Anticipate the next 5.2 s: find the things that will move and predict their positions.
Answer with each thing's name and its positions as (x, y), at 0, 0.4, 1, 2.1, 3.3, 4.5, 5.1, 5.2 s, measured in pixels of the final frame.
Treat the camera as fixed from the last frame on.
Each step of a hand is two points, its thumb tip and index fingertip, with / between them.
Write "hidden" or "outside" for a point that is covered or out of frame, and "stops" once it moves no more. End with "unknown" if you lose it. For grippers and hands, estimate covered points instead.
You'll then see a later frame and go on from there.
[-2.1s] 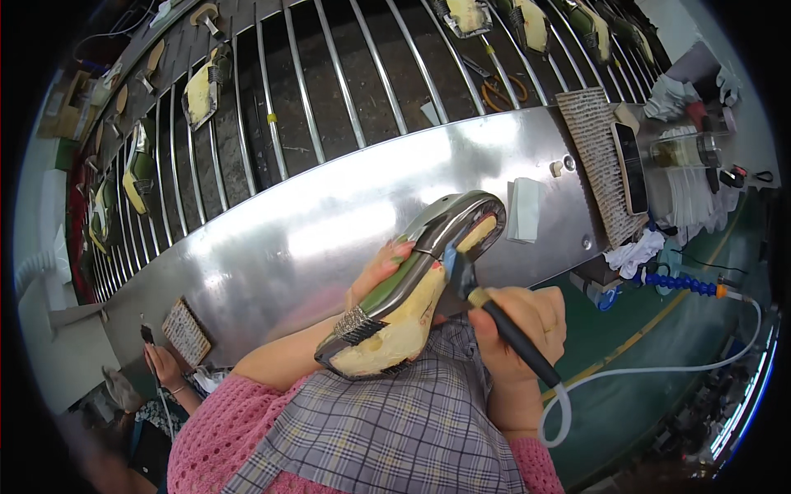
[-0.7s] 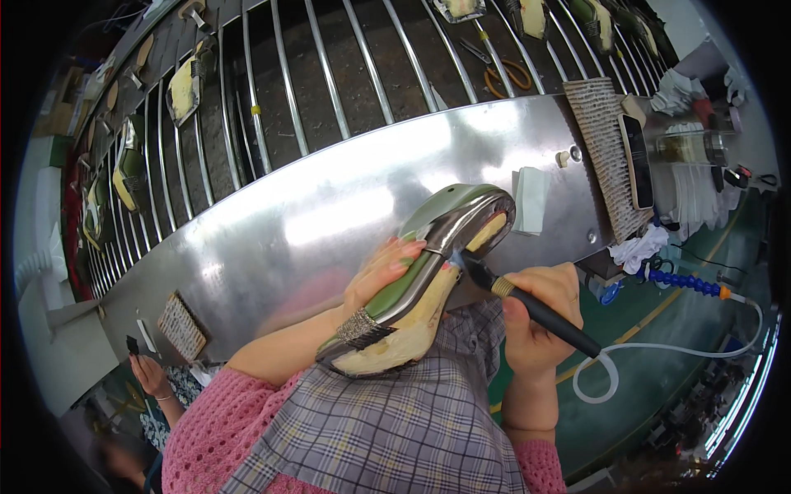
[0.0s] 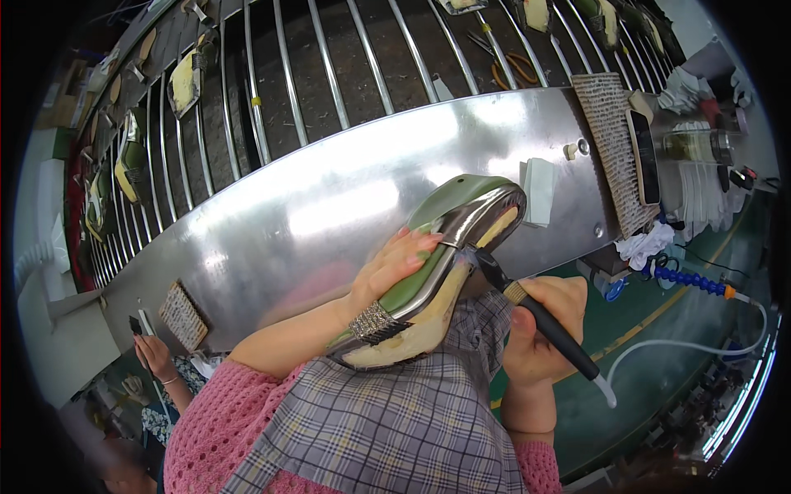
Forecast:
black glue brush with hose: (538, 315) (534, 318) (540, 385) (552, 395) (529, 416) (588, 405) (604, 407) (609, 406)
green and silver shoe on a last: (426, 274) (428, 273) (444, 276) (484, 274) (458, 257) (463, 279) (459, 272) (463, 269)
left hand: (447, 309)/(412, 257) (445, 313)/(415, 251) (472, 287)/(459, 226) (494, 266)/(504, 209) (481, 240)/(484, 159) (428, 315)/(458, 271) (446, 295)/(455, 265) (452, 295)/(455, 266)
right hand: (500, 307)/(526, 284) (502, 319)/(516, 295) (492, 382)/(533, 353) (496, 387)/(543, 367) (488, 407)/(530, 392) (540, 405)/(592, 365) (548, 436)/(592, 364) (553, 429)/(598, 357)

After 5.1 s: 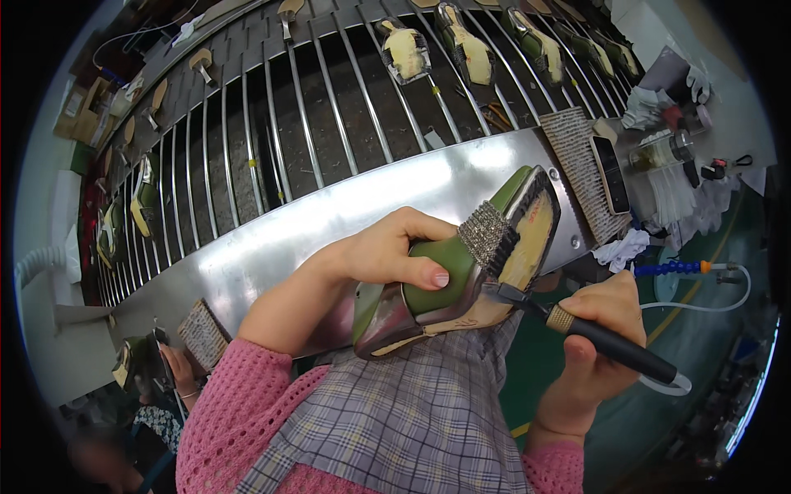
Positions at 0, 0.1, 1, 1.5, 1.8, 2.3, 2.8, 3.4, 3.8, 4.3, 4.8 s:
black glue brush with hose: (583, 330) (588, 330) (546, 353) (545, 333) (537, 346) (530, 356) (523, 350) (573, 310) (593, 333) (578, 334) (560, 200)
green and silver shoe on a last: (457, 269) (460, 267) (466, 245) (454, 242) (457, 242) (460, 236) (462, 257) (472, 285) (472, 272) (471, 259) (439, 227)
left hand: (450, 283)/(454, 269) (454, 284)/(454, 269) (478, 205)/(491, 224) (455, 170)/(484, 210) (448, 166)/(484, 191) (447, 154)/(486, 189) (462, 172)/(492, 187) (481, 211)/(510, 240) (472, 197)/(503, 219) (447, 208)/(477, 218) (394, 179)/(433, 182)
right hand: (544, 354)/(567, 306) (547, 349)/(571, 301) (513, 357)/(550, 328) (506, 338)/(542, 309) (494, 362)/(522, 325) (483, 364)/(518, 330) (481, 356)/(491, 336) (540, 309)/(541, 292) (564, 322)/(577, 305) (554, 319)/(566, 303) (555, 193)/(545, 197)

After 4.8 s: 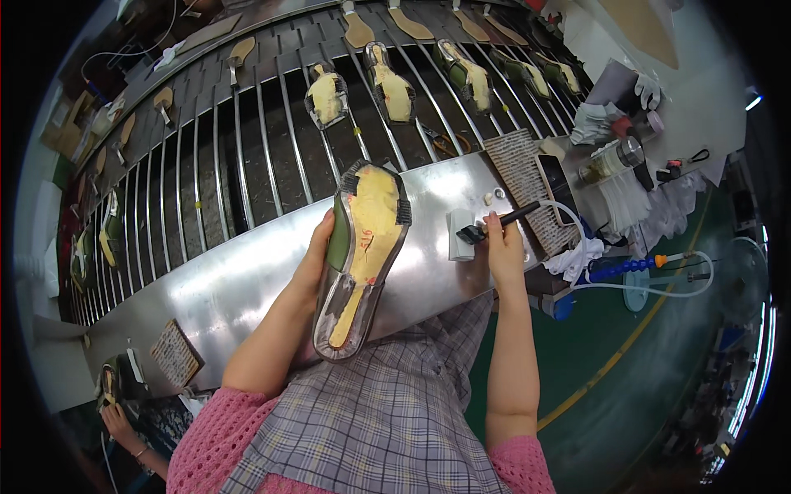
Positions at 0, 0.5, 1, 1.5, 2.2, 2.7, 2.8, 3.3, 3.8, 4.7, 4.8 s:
black glue brush with hose: (501, 221) (534, 259) (491, 259) (497, 286) (519, 238) (536, 246) (537, 244) (538, 250) (518, 250) (495, 267) (483, 264)
green and silver shoe on a last: (362, 257) (390, 240) (394, 265) (422, 251) (408, 248) (195, 160) (198, 146) (211, 144) stops
green and silver shoe on a last: (391, 84) (391, 84) (391, 84) (391, 84) (391, 84) (391, 84) (391, 84) (383, 74) (367, 79) (405, 264) (400, 271)
thin white strip: (461, 235) (455, 240) (445, 257) (435, 277) (415, 269) hidden hidden hidden hidden hidden hidden
left hand: (330, 213)/(369, 213) (353, 195)/(390, 192) (375, 216)/(422, 226) (392, 211)/(423, 208) (371, 205)/(406, 208) (223, 130)/(208, 131) (223, 129)/(214, 134) (399, 132)/(415, 96) (389, 83)/(344, 71) (427, 302)/(388, 246) (416, 306)/(386, 258)
right hand: (494, 214)/(486, 219) (541, 253)/(522, 247) (477, 256)/(480, 260) (492, 279)/(476, 282) (497, 233)/(505, 233) (530, 238)/(523, 238) (530, 235)/(523, 235) (531, 242)/(527, 243) (506, 247)/(512, 240) (476, 261)/(479, 258) (455, 259)/(470, 252)

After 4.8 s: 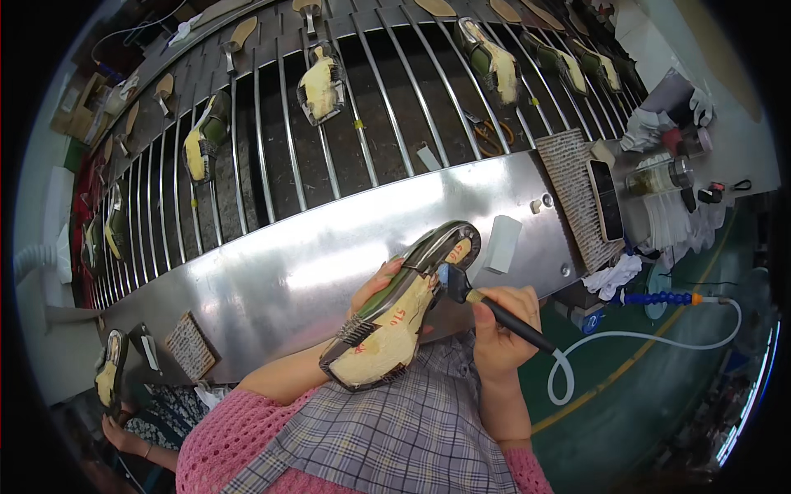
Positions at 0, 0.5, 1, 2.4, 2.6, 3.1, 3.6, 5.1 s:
black glue brush with hose: (497, 311) (515, 295) (505, 299) (507, 318) (504, 323) (472, 383) (513, 372) (476, 425)
green and silver shoe on a last: (399, 306) (408, 306) (410, 307) (424, 305) (426, 304) (431, 302) (452, 302) (474, 291)
left hand: (420, 331)/(390, 278) (433, 327)/(393, 285) (433, 331)/(399, 291) (437, 322)/(413, 289) (436, 320)/(419, 291) (443, 316)/(432, 286) (468, 306)/(463, 265) (491, 290)/(486, 236)
right hand: (464, 302)/(483, 294) (487, 288)/(502, 280) (477, 292)/(495, 283) (479, 315)/(496, 301) (477, 320)/(493, 305) (449, 376)/(465, 361) (476, 364)/(507, 347) (449, 412)/(463, 402)

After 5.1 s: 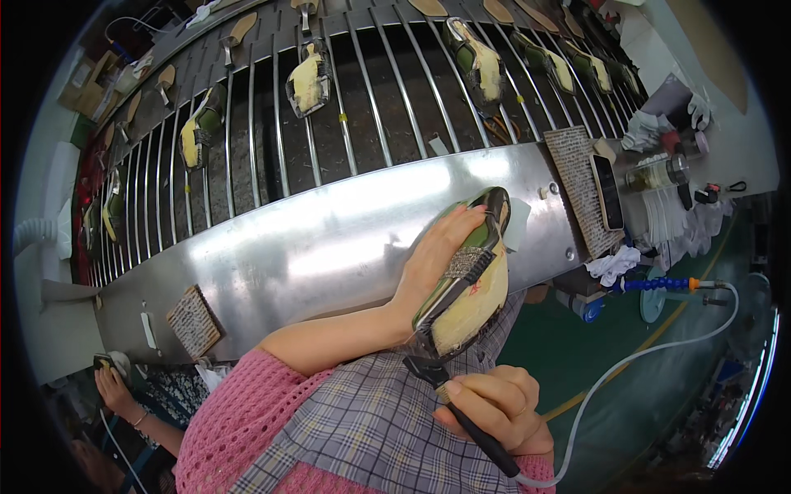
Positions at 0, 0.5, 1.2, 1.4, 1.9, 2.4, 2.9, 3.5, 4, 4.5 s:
black glue brush with hose: (462, 416) (512, 364) (595, 313) (591, 308) (584, 323) (573, 348) (586, 332) (535, 361) (542, 348) (526, 336)
green and silver shoe on a last: (465, 277) (447, 263) (461, 244) (464, 280) (464, 285) (467, 279) (473, 278) (488, 246) (491, 240) (493, 238)
left hand: (482, 276)/(477, 219) (467, 247)/(466, 193) (423, 217)/(459, 231) (439, 280)/(461, 271) (441, 300)/(464, 270) (451, 288)/(459, 271) (460, 291)/(479, 263) (486, 225)/(503, 229) (483, 196)/(501, 224) (485, 194)/(500, 215)
right hand: (434, 402)/(449, 390) (482, 360)/(505, 340) (580, 310)/(580, 292) (554, 299)/(585, 282) (543, 321)/(574, 300) (530, 357)/(556, 326) (545, 342)/(577, 310) (505, 348)/(536, 330) (505, 348)/(535, 326) (500, 319)/(531, 310)

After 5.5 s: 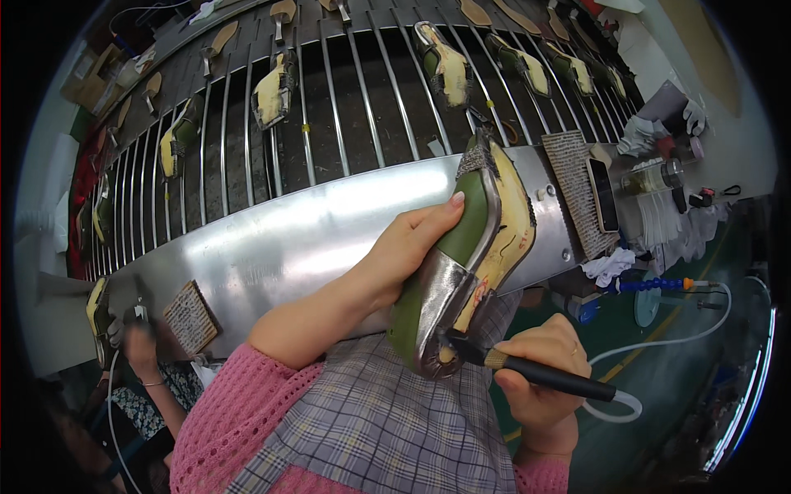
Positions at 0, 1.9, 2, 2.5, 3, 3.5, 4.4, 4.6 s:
black glue brush with hose: (529, 369) (591, 320) (616, 301) (634, 234) (558, 226) (566, 232) (601, 247) (613, 239)
green and silver shoe on a last: (463, 257) (480, 261) (487, 264) (476, 290) (450, 218) (495, 218) (517, 229) (495, 219)
thin white strip: (504, 217) (504, 217) (504, 217) (504, 217) (504, 217) (524, 224) (513, 255) (487, 234)
left hand: (453, 191)/(479, 221) (463, 219)/(485, 245) (465, 234)/(487, 250) (449, 275)/(473, 279) (428, 169)/(473, 183) (475, 172)/(514, 191) (491, 182)/(519, 192) (463, 169)/(503, 182)
right hand: (477, 374)/(502, 351) (569, 302)/(589, 287) (589, 292)/(599, 277) (616, 232)/(617, 220) (556, 215)/(548, 219) (559, 223)/(554, 226) (580, 237)/(585, 236) (598, 228)/(599, 229)

